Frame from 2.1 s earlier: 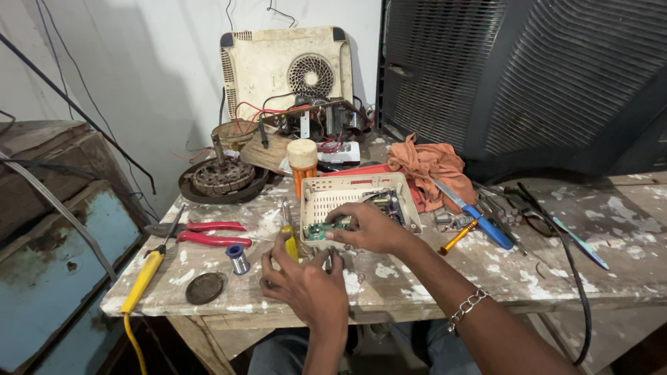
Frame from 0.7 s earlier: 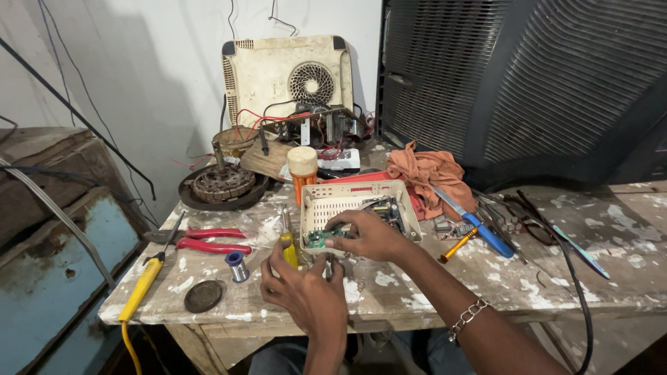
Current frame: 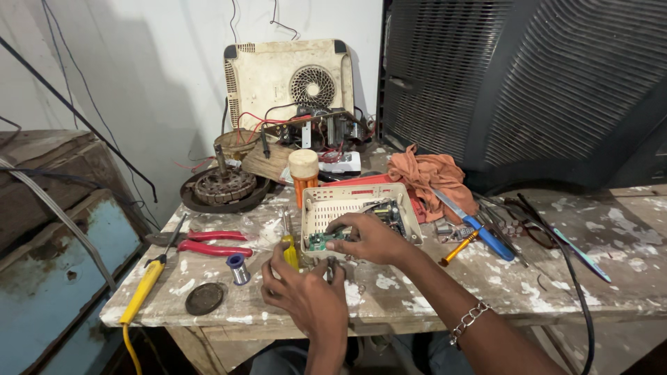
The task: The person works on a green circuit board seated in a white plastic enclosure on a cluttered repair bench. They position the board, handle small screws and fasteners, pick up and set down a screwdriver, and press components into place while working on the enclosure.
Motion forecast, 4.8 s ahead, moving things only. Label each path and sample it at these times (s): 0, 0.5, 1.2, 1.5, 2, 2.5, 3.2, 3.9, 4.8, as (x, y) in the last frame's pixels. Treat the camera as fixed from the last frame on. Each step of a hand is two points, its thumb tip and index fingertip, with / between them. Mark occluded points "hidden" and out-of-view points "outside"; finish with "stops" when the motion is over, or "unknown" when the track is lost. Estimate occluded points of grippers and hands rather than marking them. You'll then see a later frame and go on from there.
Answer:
left hand: (343, 277)/(324, 263) (340, 274)/(325, 257) (342, 275)/(324, 260) (340, 275)/(325, 260) (337, 274)/(323, 261) (338, 265)/(323, 266) (338, 264)/(314, 273) (344, 272)/(319, 273) (343, 265)/(315, 269)

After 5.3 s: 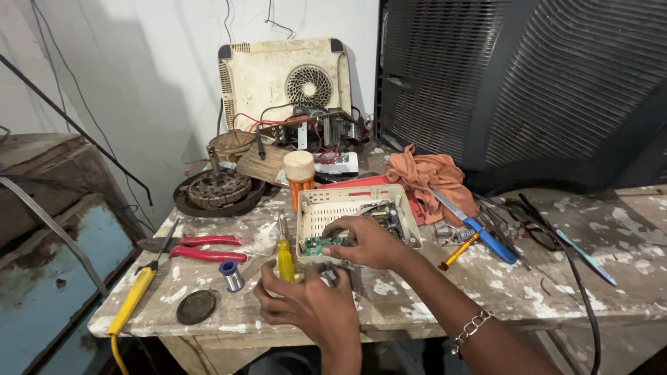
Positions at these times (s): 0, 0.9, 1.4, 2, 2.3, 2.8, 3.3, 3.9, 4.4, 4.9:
left hand: (338, 273)/(316, 276) (343, 273)/(317, 267) (334, 267)/(313, 277) (339, 272)/(318, 272) (338, 272)/(314, 274) (338, 274)/(319, 271) (342, 273)/(316, 269) (342, 275)/(317, 275) (340, 272)/(324, 264) (308, 283)/(303, 229)

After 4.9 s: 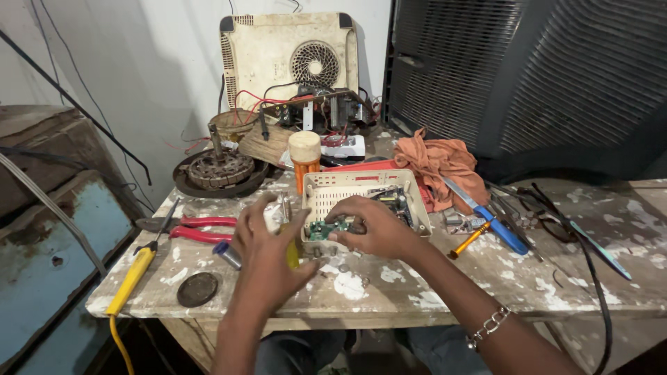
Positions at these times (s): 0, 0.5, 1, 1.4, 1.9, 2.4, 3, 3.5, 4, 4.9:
left hand: (313, 269)/(308, 213) (325, 265)/(328, 224) (320, 271)/(324, 226) (318, 270)/(324, 236) (317, 268)/(320, 236) (315, 268)/(317, 241) (314, 267)/(327, 231) (309, 236)/(309, 221) (306, 234)/(308, 223) (313, 236)/(310, 229)
right hand: (334, 241)/(330, 220) (347, 255)/(331, 248) (338, 267)/(329, 251) (344, 265)/(341, 254) (344, 269)/(347, 259) (344, 264)/(343, 254) (391, 270)/(378, 259) (361, 272)/(352, 268) (357, 269)/(353, 263) (357, 260)/(356, 261)

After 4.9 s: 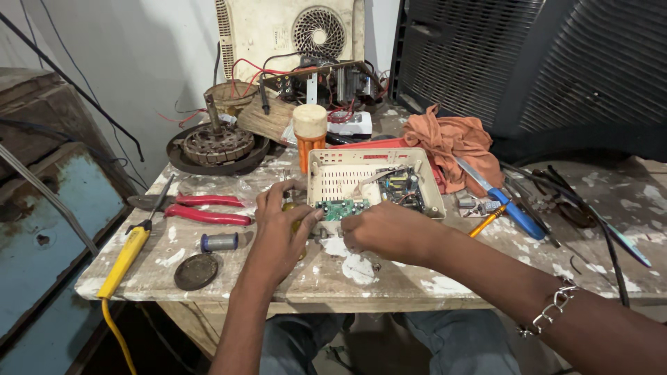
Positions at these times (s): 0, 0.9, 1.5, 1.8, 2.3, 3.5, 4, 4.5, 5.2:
green circuit board: (342, 209) (327, 209) (331, 208) (334, 205) (319, 213) stops
left hand: (320, 217)/(316, 211) (317, 215)/(316, 210) (309, 223)/(314, 214) (313, 239)/(315, 213) (312, 250)/(316, 219) (316, 249)/(313, 221) (313, 239)/(313, 218) stops
right hand: (366, 244)/(365, 245) (343, 250)/(337, 237) (332, 240)/(331, 225) (330, 242)/(327, 224) (330, 240)/(331, 228) (331, 234)/(331, 218) (346, 241)/(337, 226) (386, 256)/(378, 251) (362, 252)/(357, 243)

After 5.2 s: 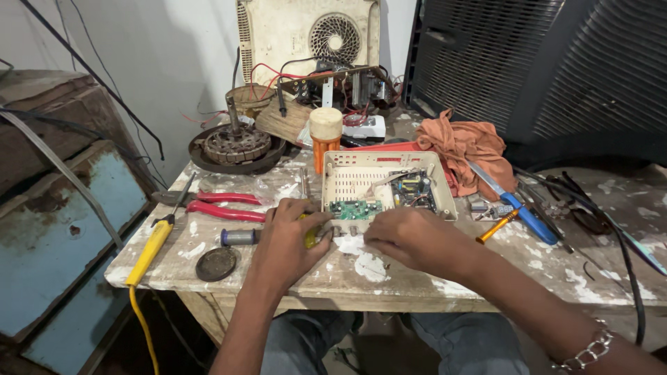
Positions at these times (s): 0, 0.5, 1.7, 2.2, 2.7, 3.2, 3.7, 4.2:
right hand: (373, 251)/(369, 243) (342, 245)/(340, 235) (344, 240)/(343, 231) (347, 241)/(337, 232) (351, 244)/(330, 233) (356, 248)/(338, 235) (360, 246)/(332, 234) (348, 247)/(336, 234)

